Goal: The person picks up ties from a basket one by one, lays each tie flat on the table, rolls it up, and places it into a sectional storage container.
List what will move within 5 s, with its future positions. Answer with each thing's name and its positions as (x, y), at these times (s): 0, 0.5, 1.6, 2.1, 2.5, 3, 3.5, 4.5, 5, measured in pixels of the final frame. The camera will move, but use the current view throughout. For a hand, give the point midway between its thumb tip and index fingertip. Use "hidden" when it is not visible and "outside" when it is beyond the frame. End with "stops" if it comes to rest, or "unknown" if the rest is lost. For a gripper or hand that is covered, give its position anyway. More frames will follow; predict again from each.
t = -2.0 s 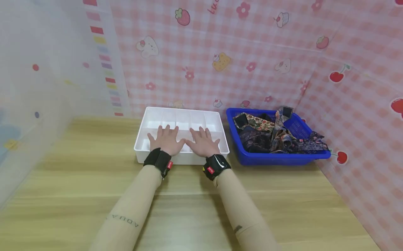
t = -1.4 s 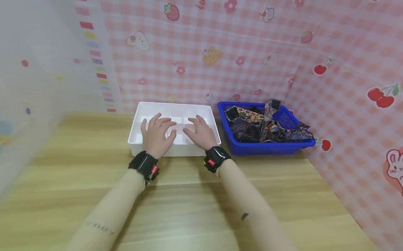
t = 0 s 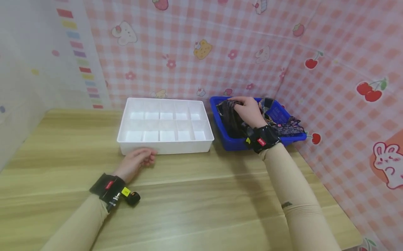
dark brown paisley tie: (232, 120) (182, 130) (124, 129) (140, 156) (156, 173) (171, 174) (170, 174) (166, 170) (181, 170)
left hand: (156, 152) (187, 134) unknown
right hand: (230, 103) (178, 125) (219, 133) (215, 171) (245, 173) (251, 157) (248, 156) (263, 154) (273, 159)

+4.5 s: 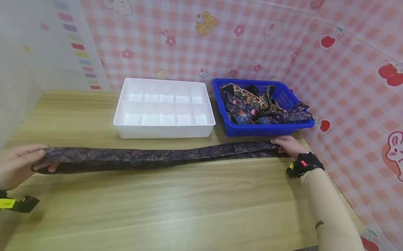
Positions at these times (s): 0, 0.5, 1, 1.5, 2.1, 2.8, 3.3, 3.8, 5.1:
dark brown paisley tie: (165, 157) (180, 158) (187, 159) (192, 159) (196, 161) (205, 159) (205, 159) (207, 160) (217, 158)
left hand: (65, 154) (82, 161) (76, 165) (70, 156) (78, 147) (101, 165) (99, 165) (98, 167) (129, 150)
right hand: (266, 142) (276, 148) (268, 144) (151, 166) (92, 174) (128, 173) (130, 176) (131, 178) (139, 168)

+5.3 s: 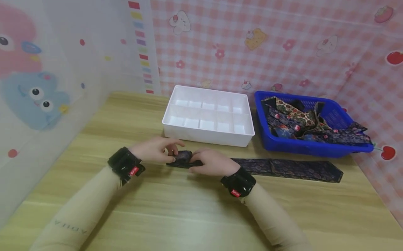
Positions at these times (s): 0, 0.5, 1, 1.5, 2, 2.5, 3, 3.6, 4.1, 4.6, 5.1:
dark brown paisley tie: (255, 167) (257, 166) (256, 166) (263, 167) (269, 166) (264, 165) (264, 166) (273, 165) (267, 167) (265, 166) (220, 166)
left hand: (178, 152) (178, 161) (175, 146) (194, 146) (207, 162) (195, 152) (202, 149) (210, 166) (209, 168) (205, 156) (210, 158)
right hand: (189, 165) (189, 165) (190, 165) (202, 153) (213, 159) (213, 160) (211, 157) (228, 162) (223, 161) (214, 158) (218, 159)

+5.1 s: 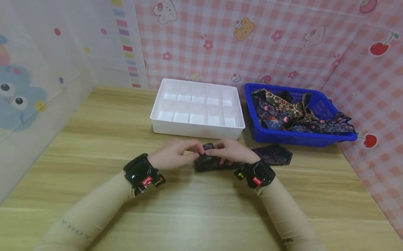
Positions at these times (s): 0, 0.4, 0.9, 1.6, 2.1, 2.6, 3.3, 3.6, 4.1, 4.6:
dark brown paisley tie: (211, 161) (222, 163) (212, 161) (219, 157) (222, 158) (210, 157) (212, 158) (213, 159) (222, 158) (219, 159)
left hand: (200, 154) (204, 164) (194, 162) (199, 157) (200, 162) (197, 155) (199, 157) (200, 159) (209, 158) (211, 163)
right hand: (209, 154) (221, 156) (215, 155) (219, 151) (228, 152) (211, 150) (209, 149) (210, 149) (222, 146) (220, 149)

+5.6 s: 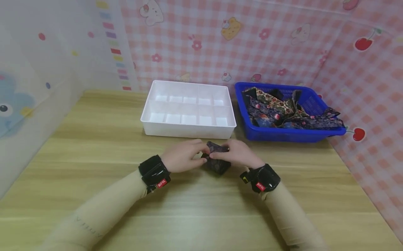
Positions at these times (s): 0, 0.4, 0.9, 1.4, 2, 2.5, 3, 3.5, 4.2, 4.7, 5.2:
dark brown paisley tie: (217, 160) (224, 159) (213, 144) (198, 151) (196, 164) (203, 163) (180, 119) (155, 106) (160, 111) (155, 114) (155, 114)
navy tie with pink flowers: (283, 119) (283, 119) (283, 119) (283, 119) (283, 119) (283, 119) (283, 119) (283, 119) (283, 119) (283, 119) (273, 118)
left hand: (207, 156) (216, 151) (205, 138) (188, 143) (197, 151) (199, 165) (180, 122) (155, 106) (159, 115) (143, 115) (142, 121)
right hand: (215, 155) (227, 154) (216, 139) (203, 149) (198, 161) (204, 163) (215, 138) (221, 136) (221, 136) (237, 125) (267, 111)

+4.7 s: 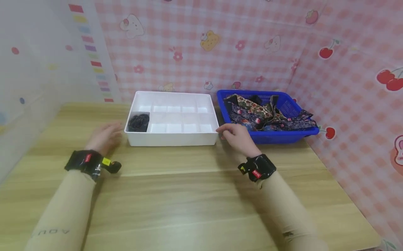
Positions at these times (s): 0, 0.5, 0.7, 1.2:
navy tie with pink flowers: (264, 123) (253, 121) (243, 120) (237, 105)
right hand: (220, 129) (248, 116) (244, 125) (232, 94)

